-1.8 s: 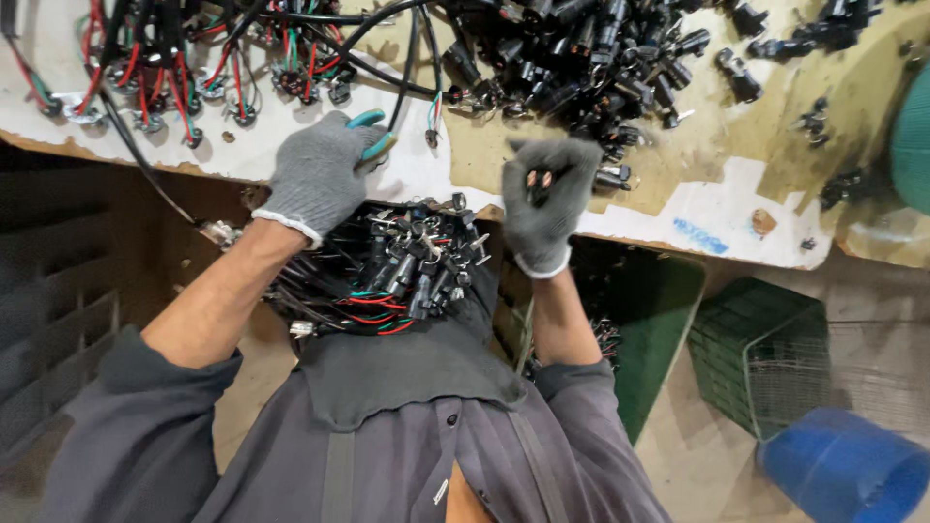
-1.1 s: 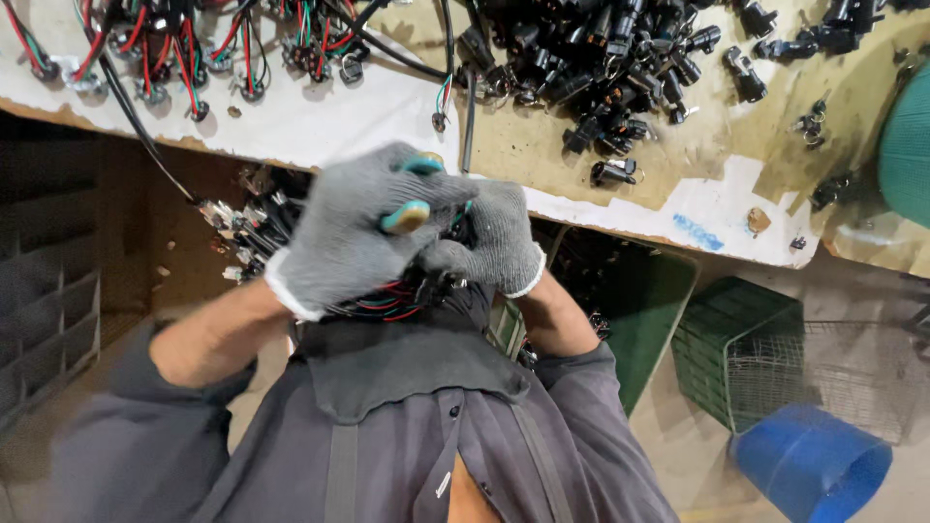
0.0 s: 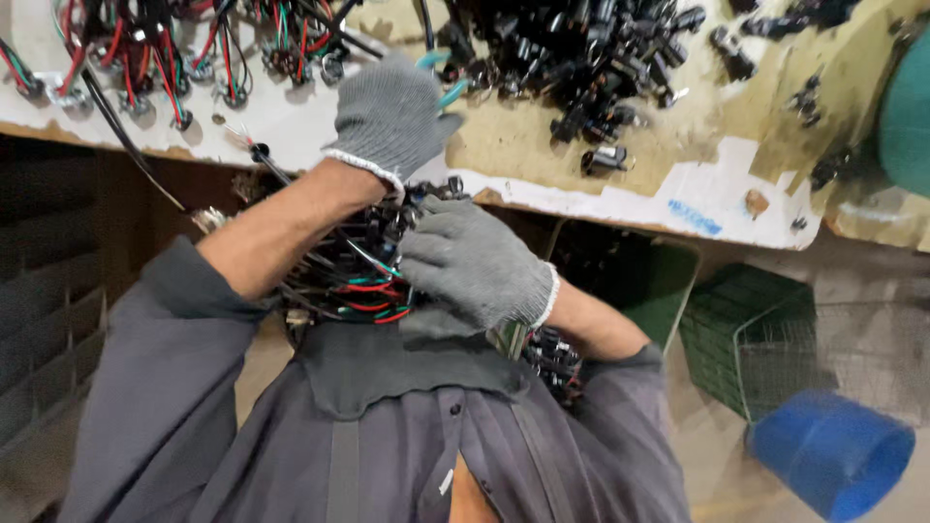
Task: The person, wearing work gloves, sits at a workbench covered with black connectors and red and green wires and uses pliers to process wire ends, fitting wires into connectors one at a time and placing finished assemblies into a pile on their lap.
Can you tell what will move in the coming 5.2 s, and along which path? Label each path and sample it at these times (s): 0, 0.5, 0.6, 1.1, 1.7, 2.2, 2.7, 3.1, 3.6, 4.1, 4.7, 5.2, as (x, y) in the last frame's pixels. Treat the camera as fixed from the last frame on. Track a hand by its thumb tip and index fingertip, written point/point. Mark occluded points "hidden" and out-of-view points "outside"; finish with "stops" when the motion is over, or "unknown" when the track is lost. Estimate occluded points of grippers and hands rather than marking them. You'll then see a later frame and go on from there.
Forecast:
teal-handled pliers: (440, 78) (336, 115) (349, 119) (311, 114) (257, 228) (290, 22) (330, 131) (334, 125) (295, 127) (296, 132) (293, 117) (262, 68)
black connector: hidden hidden (465, 44) (459, 195) hidden hidden hidden hidden hidden hidden hidden hidden
black connector: (604, 158) (604, 158) (604, 158) (604, 158) (604, 158) (604, 158) (604, 158) (604, 158) (604, 158) (604, 158) (602, 166) (488, 197)
black cable with red and green wires: hidden (391, 51) (394, 52) (415, 79) (407, 141) hidden hidden hidden hidden hidden hidden hidden
black cable with red and green wires: hidden hidden hidden hidden hidden hidden (296, 11) (306, 34) hidden hidden (270, 32) (314, 72)
left hand: (466, 121)/(416, 112) (344, 130)/(342, 113) (342, 139)/(344, 124) (368, 162)/(371, 118) (376, 277)/(382, 240) (343, 55)/(282, 16) (326, 111)/(311, 117) (357, 148)/(351, 140) (334, 154)/(333, 131) (324, 148)/(316, 126) (308, 138)/(303, 114) (330, 107)/(324, 58)
right hand: (410, 323)/(411, 271) (426, 5)/outside (440, 30)/outside (405, 208)/(444, 170) (396, 268)/(413, 230) (368, 250)/(366, 211) (382, 74)/(387, 68) (453, 137)/(467, 113) (469, 151)/(474, 138) (902, 134)/(891, 152) (589, 171)/(607, 154) (464, 194)/(484, 166)

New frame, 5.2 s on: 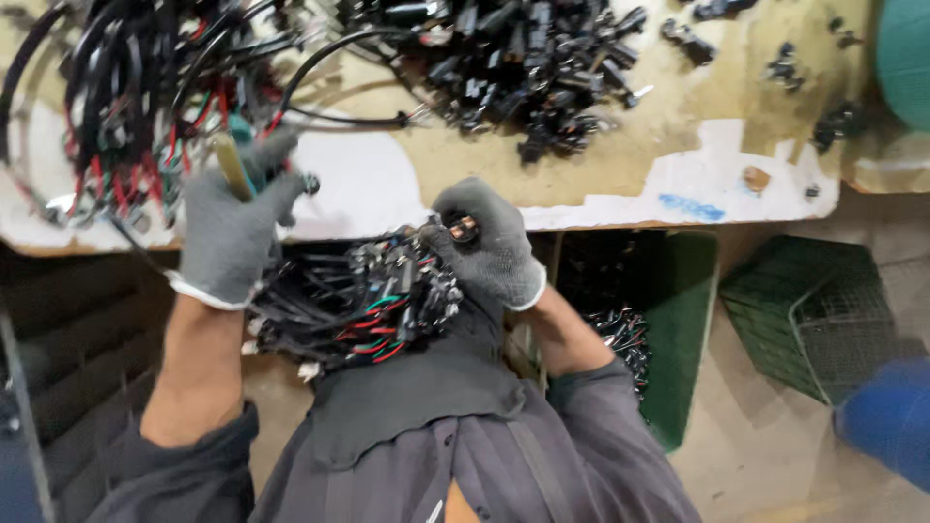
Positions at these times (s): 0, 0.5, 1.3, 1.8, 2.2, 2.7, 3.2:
teal-handled pliers: (237, 160) (364, 233) (325, 310) (240, 123) (335, 192) (358, 174) (344, 212)
black connector: (462, 230) (431, 263) hidden hidden hidden hidden hidden
black connector: hidden hidden hidden hidden hidden (483, 134) (425, 243)
black cable with red and green wires: (283, 153) (397, 169) (331, 195) hidden hidden hidden hidden
black cable with red and green wires: hidden hidden hidden hidden (338, 116) (336, 105) (382, 161)
left hand: (302, 180)/(291, 139) (401, 257)/(410, 214) (390, 348)/(390, 339) (269, 126)/(245, 131) (351, 206)/(339, 201) (375, 195)/(363, 174) (389, 237)/(388, 196)
right hand: (438, 232)/(452, 202) (406, 313)/(395, 226) (398, 314)/(395, 276) (404, 285)/(390, 248) (424, 55)/(418, 47) (443, 99)/(459, 101) (400, 291)/(420, 224)

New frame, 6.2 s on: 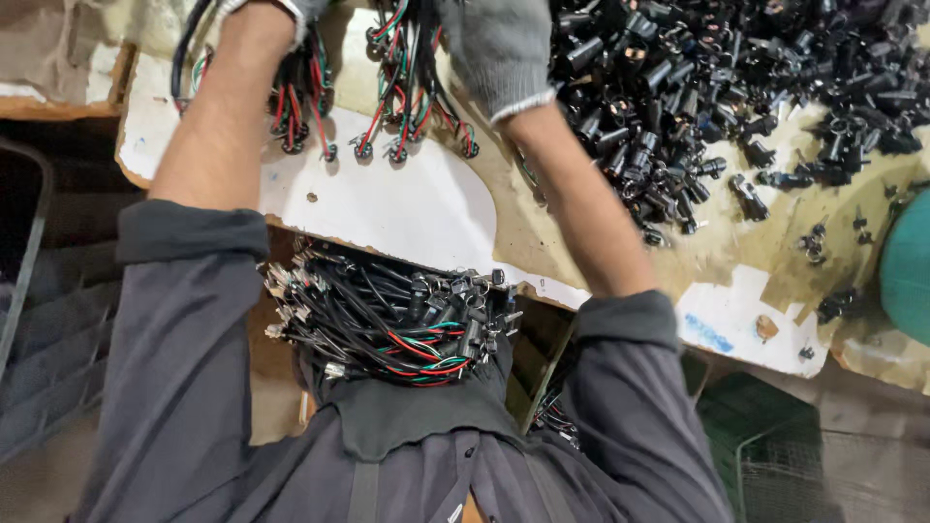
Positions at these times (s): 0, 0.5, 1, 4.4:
bundle of black cables: (356, 65) (442, 112) (452, 151) (452, 151)

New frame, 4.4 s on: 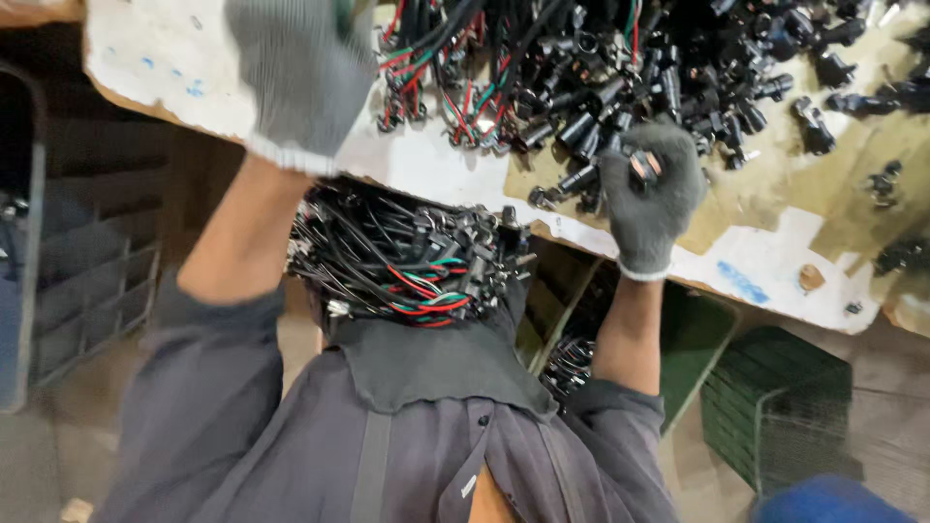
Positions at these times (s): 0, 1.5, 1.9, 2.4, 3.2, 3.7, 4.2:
teal-handled pliers: hidden (387, 125) (432, 188) (234, 195) (437, 144) (429, 142) (456, 186)
black connector: (644, 167) (525, 233) (499, 244) hidden hidden hidden hidden
black connector: hidden hidden hidden hidden hidden (568, 186) (508, 242)
black cable with red and green wires: hidden (430, 104) (513, 139) (497, 161) hidden hidden hidden
black cable with red and green wires: hidden hidden hidden hidden (475, 78) (475, 88) (486, 126)
right hand: (606, 149)/(626, 149) (495, 219)/(521, 214) (460, 267)/(495, 219) (442, 282)/(472, 250) (541, 148)/(536, 125) (532, 156)/(552, 158) (469, 280)/(496, 221)

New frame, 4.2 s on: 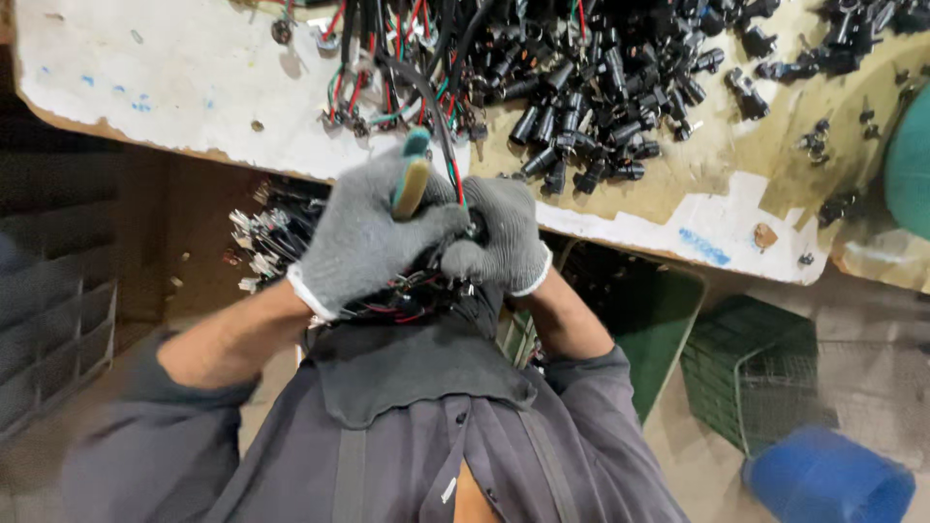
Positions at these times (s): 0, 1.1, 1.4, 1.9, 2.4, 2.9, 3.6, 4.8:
teal-handled pliers: (411, 174) (360, 126) (337, 134) (353, 142) (313, 130) (404, 195) (476, 440) (292, 100)
black connector: hidden hidden hidden (593, 143) (486, 218) (469, 233) hidden hidden
black cable with red and green wires: (434, 113) (358, 320) (358, 320) (358, 320) (358, 320) hidden hidden hidden
black cable with red and green wires: hidden hidden (393, 82) (404, 82) (405, 93) (474, 133) (359, 215) hidden
left hand: (460, 215)/(447, 200) (389, 145)/(365, 131) (350, 150)/(341, 134) (340, 165)/(340, 148) (381, 163)/(380, 138) (454, 223)/(463, 187) (452, 408)/(474, 373) (332, 118)/(332, 89)
right hand: (436, 269)/(457, 209) (490, 226)/(480, 195) (520, 130)/(511, 111) (591, 155)/(571, 133) (445, 217)/(472, 194) (433, 272)/(438, 198) (418, 315)/(416, 290) (535, 163)/(518, 153)

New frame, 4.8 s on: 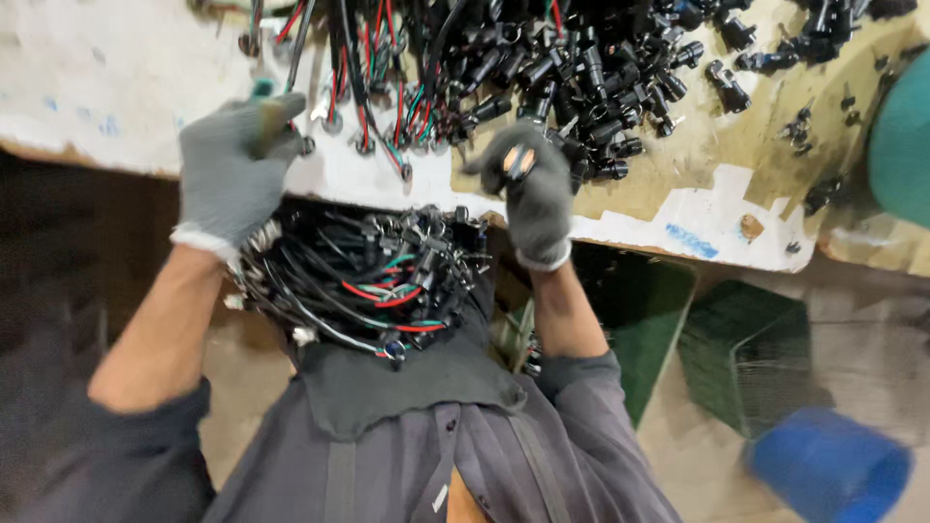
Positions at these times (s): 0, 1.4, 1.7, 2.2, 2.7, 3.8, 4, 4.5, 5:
teal-handled pliers: (266, 116) (417, 210) (357, 152) (346, 150) (419, 213) (315, 95) (316, 99) (311, 139) (158, 244)
black connector: (516, 163) (457, 244) (472, 215) (470, 227) (452, 247) hidden hidden hidden hidden
black connector: hidden hidden hidden hidden hidden hidden (491, 115) (452, 196) hidden
black cable with red and green wires: (298, 51) (386, 133) (298, 78) (309, 63) hidden hidden hidden hidden hidden
black cable with red and green wires: hidden hidden hidden (356, 74) (398, 130) hidden hidden hidden hidden
black cable with red and green wires: hidden hidden hidden hidden hidden (333, 54) (333, 50) (395, 99) (421, 155)
left hand: (308, 132)/(306, 103) (435, 246)/(453, 210) (349, 184)/(371, 158) (360, 161)/(360, 149) (424, 229)/(437, 199) (335, 127)/(326, 106) (327, 131)/(324, 109) (377, 192)/(386, 156) (366, 298)/(369, 253)
right hand: (515, 169)/(498, 160) (420, 287)/(429, 210) (421, 242)/(470, 209) (423, 231)/(462, 209) (419, 287)/(418, 223) (501, 115)/(500, 94) (497, 127)/(509, 102) (421, 216)/(428, 171) (393, 279)/(421, 243)

